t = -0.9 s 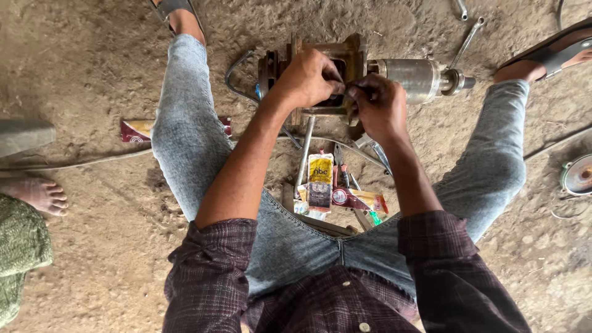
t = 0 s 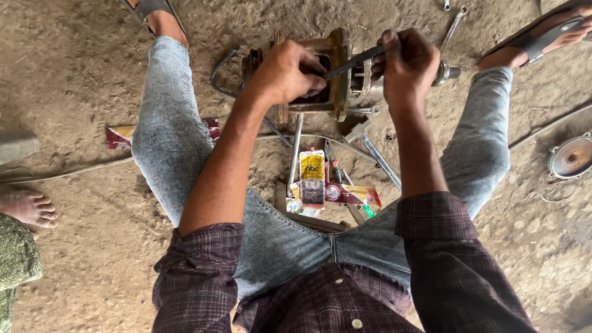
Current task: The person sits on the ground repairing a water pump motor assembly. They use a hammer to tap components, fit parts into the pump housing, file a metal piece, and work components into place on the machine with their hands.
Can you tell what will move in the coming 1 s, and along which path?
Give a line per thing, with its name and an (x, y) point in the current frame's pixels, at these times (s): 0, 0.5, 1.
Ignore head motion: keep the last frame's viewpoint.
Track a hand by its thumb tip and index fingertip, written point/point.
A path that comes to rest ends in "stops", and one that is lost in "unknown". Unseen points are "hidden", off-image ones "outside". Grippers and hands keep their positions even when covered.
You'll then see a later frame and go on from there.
thin dark flat strip: (356, 60) (329, 85) hidden
left hand: (321, 83)/(325, 76) (335, 62)/(323, 65) (260, 55)/(257, 58)
right hand: (390, 31)/(383, 48) (338, 87)/(337, 71) (311, 165)/(318, 147)

